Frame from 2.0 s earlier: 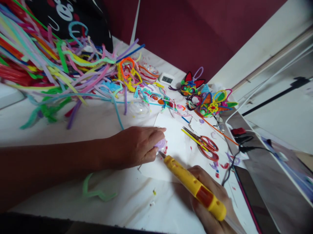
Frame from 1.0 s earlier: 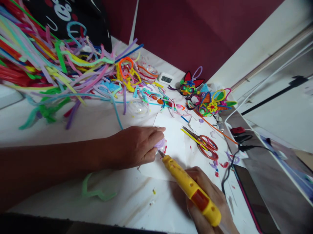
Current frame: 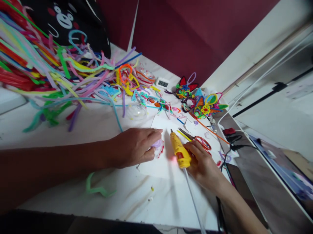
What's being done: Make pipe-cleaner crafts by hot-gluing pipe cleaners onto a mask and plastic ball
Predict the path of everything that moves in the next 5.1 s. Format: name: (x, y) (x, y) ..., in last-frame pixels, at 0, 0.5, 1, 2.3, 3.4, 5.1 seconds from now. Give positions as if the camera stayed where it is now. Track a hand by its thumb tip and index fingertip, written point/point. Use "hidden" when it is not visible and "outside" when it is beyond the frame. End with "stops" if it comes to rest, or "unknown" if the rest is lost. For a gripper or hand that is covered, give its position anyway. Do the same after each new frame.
right hand: (184, 161)/(180, 149) (163, 154)/(162, 152) (160, 152)/(159, 154) (163, 149)/(160, 150) (161, 149)/(159, 150) (163, 147)/(162, 150)

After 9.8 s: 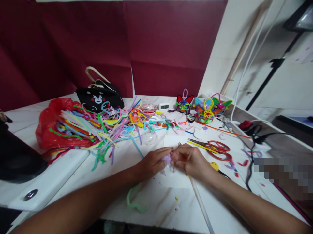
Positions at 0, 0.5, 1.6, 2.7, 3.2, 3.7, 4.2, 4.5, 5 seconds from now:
right hand: (174, 163)/(174, 162) (174, 162)/(174, 161) (175, 162)/(174, 162) (173, 162)/(170, 158) (170, 164)/(170, 167) (171, 163)/(171, 168) stops

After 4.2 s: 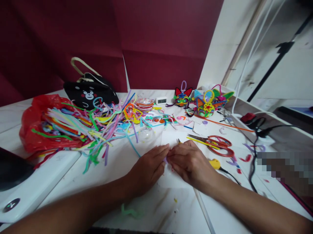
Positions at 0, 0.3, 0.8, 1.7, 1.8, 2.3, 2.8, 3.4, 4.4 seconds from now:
yellow hot glue gun: (193, 158) (193, 158) (193, 158) (193, 158) (193, 158) (193, 158) (188, 160) (210, 169) (200, 174)
right hand: (169, 161)/(170, 167) (170, 162)/(169, 167) (171, 161)/(172, 167) (172, 162)/(170, 167) (174, 163)/(169, 164) (201, 170)/(190, 166) (198, 164)/(190, 156) (216, 182)/(212, 184) (205, 186)/(193, 179)

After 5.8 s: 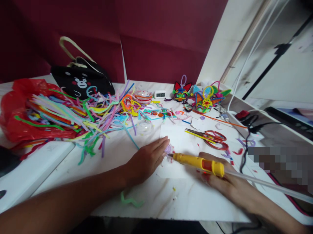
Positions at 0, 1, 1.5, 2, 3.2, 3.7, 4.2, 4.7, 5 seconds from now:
yellow hot glue gun: (202, 165) (202, 164) (201, 164) (202, 164) (206, 165) (191, 156) stops
right hand: (204, 174)/(196, 174) (204, 172)/(198, 173) (204, 172)/(198, 174) (204, 173)/(200, 174) (209, 172)/(200, 164) (207, 161)/(194, 150) (179, 177)/(168, 163) stops

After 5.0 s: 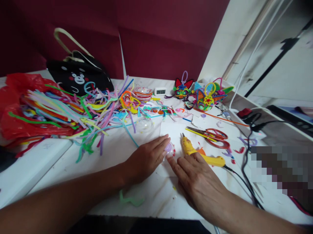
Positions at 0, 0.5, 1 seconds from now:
right hand: (178, 174)/(168, 159) (179, 174)/(168, 159) (182, 169)/(173, 159)

